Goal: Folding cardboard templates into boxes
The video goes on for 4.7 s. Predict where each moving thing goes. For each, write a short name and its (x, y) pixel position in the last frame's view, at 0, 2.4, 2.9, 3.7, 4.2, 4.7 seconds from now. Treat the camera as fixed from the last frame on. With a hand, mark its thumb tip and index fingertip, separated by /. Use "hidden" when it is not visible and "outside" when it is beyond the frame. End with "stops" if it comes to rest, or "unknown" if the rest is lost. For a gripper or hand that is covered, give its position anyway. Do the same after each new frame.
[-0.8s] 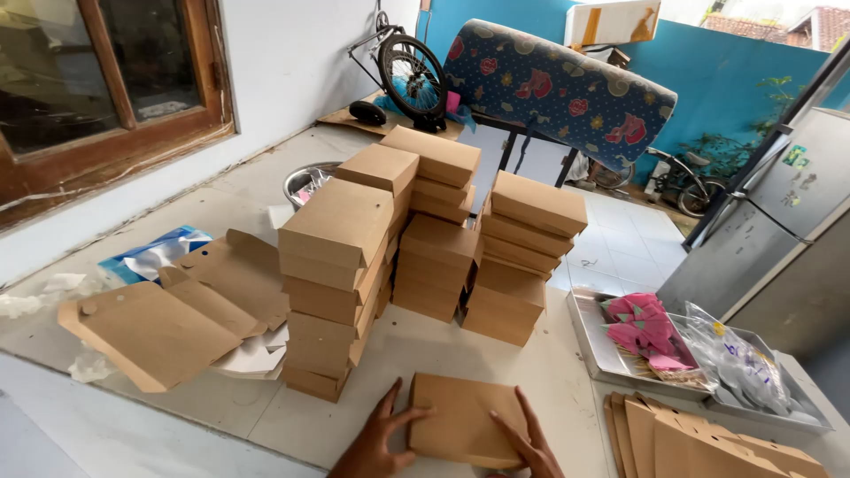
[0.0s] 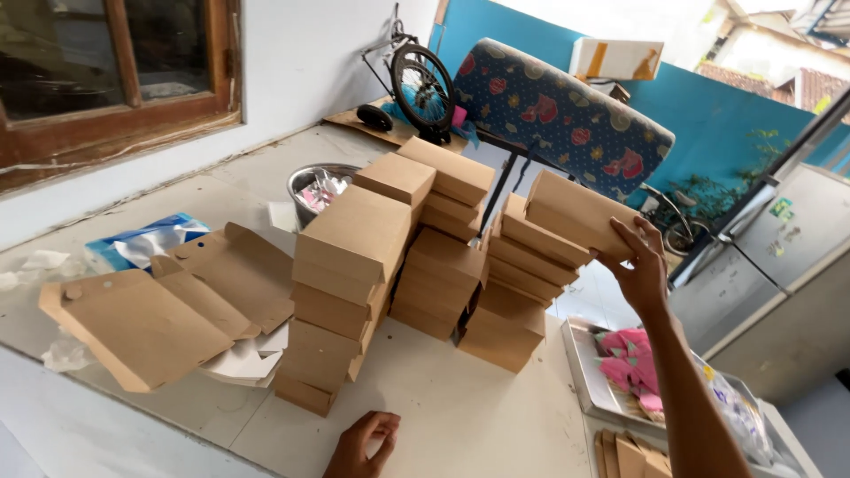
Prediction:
folded brown cardboard box: (582, 216) (558, 212) stops
flat brown cardboard template: (653, 463) outside outside outside hidden hidden
creased brown cardboard template: (179, 305) (179, 305) (179, 305) (179, 305) (179, 305) (146, 270)
left hand: (394, 433)/(400, 422) (436, 447)/(444, 446) outside/(520, 470) outside (145, 404)/(150, 398) (112, 282)/(95, 279)
right hand: (597, 254)/(615, 222) outside outside outside unknown

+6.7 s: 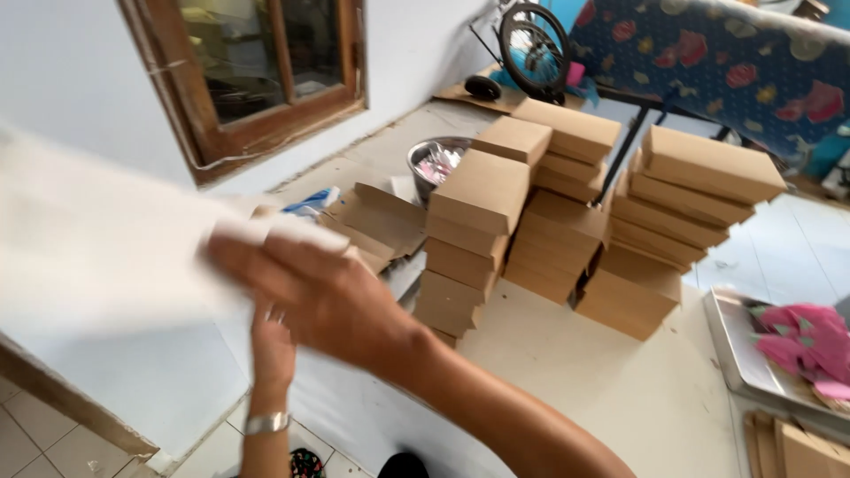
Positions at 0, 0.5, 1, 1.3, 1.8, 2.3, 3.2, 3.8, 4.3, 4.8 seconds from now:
creased brown cardboard template: (359, 228) (366, 259) stops
stack of white cardboard templates: (120, 252) outside outside outside outside outside stops

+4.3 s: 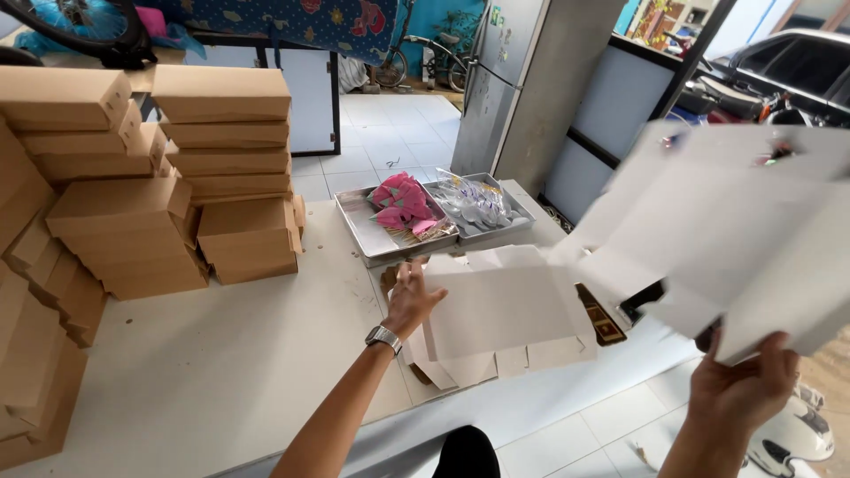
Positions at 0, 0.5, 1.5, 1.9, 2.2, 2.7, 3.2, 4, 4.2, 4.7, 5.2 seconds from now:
white cardboard box template: (717, 232) (432, 291) (304, 407) (317, 408) (305, 405) (298, 409) (280, 401) (284, 403) (283, 394) (283, 394) (290, 384)
left hand: (447, 292)/(421, 257) (324, 345)/(316, 323) (214, 435)/(214, 427) (287, 461)/(276, 452) (320, 422)/(302, 426) (339, 423)/(337, 438) (334, 409)/(326, 428) (345, 442)/(340, 442) (341, 440)/(347, 436) (351, 408)/(341, 402) (340, 411)/(338, 408)
right hand: (766, 335)/(779, 315) (541, 300)/(546, 319) (415, 386)/(423, 410) (355, 472)/(367, 416) (365, 475)/(346, 423) outside/(393, 412) (366, 474)/(376, 442) (351, 457)/(346, 435) (348, 455)/(347, 428) (344, 438)/(346, 439) (375, 365)/(381, 354)

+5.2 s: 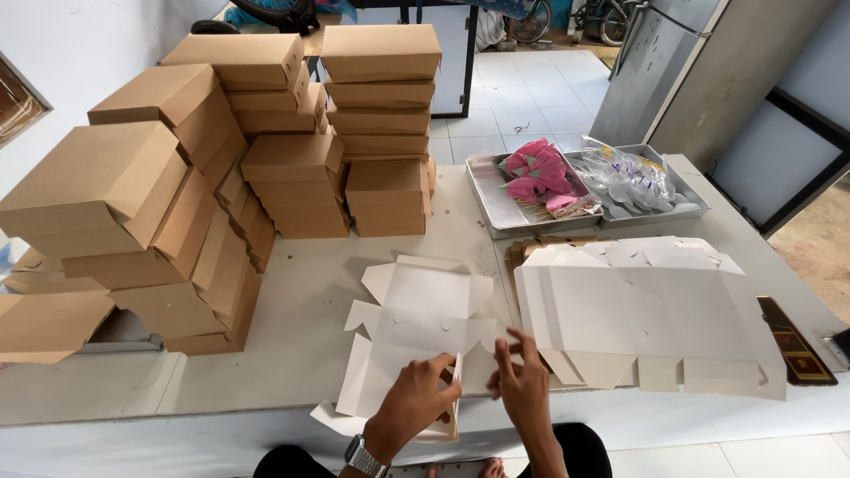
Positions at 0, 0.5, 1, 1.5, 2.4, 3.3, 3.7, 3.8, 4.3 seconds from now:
white cardboard box template: (414, 345) (407, 335) (407, 351) (407, 359) (408, 376) (390, 339) (392, 339) (393, 338) (375, 333)
left hand: (458, 382)/(456, 378) (456, 375)/(451, 381) (453, 366)/(459, 388) (464, 387)/(471, 378) (327, 406)/(378, 381) (407, 381)/(408, 387) (399, 388)/(409, 397) (395, 390)/(419, 386) (337, 404)/(367, 360)
right hand: (496, 345)/(502, 334) (461, 360)/(470, 359) (456, 381)/(453, 367) (462, 374)/(462, 369) (465, 419)/(464, 373) (423, 414)/(423, 406) (428, 391)/(428, 387) (425, 390)/(422, 382) (419, 391)/(403, 375)

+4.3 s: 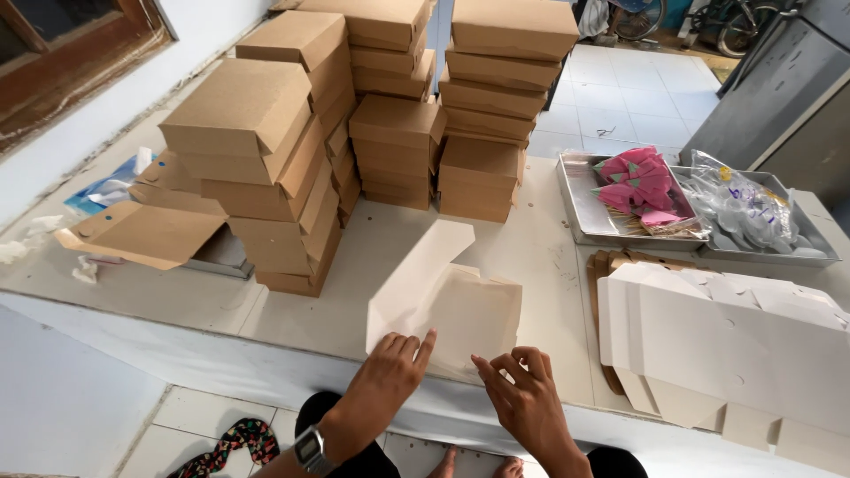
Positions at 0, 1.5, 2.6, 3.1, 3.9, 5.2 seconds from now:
white cardboard box template: (449, 308) (465, 307) (478, 307) (476, 330) (482, 337) (471, 380)
left hand: (398, 367)/(434, 332) (452, 358)/(462, 355) (438, 296)/(431, 271) (419, 312)/(429, 281) (435, 360)/(432, 316) (461, 397)/(449, 310)
right hand: (485, 374)/(474, 356) (474, 373)/(469, 355) (540, 303)/(520, 302) (534, 343)/(527, 307) (522, 370)/(534, 325) (504, 437)/(514, 369)

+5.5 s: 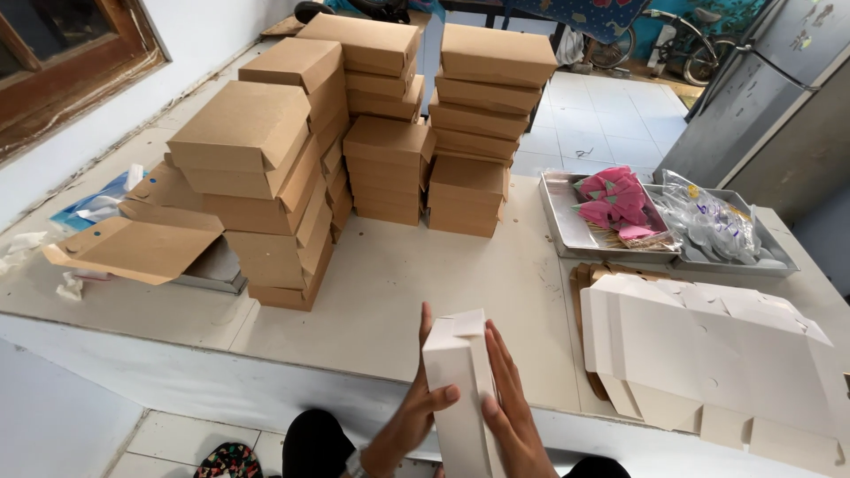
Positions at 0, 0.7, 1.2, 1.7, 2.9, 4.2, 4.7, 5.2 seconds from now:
white cardboard box template: (462, 392) (452, 371) (444, 363) (451, 384) (480, 335) (473, 335) (467, 334) (424, 298)
left hand: (461, 389)/(425, 306) (417, 326)/(445, 337) (414, 324)/(433, 339) (443, 368)/(408, 316) (448, 350)/(440, 310) (466, 380)/(445, 305) (446, 378)/(433, 306) (435, 360)/(403, 295)
right hand: (482, 398)/(485, 332) (477, 405)/(481, 357) (472, 411)/(468, 363) (494, 417)/(483, 375) (482, 363)/(451, 353) (485, 372)/(503, 322) (489, 374)/(503, 318) (501, 360)/(512, 321)

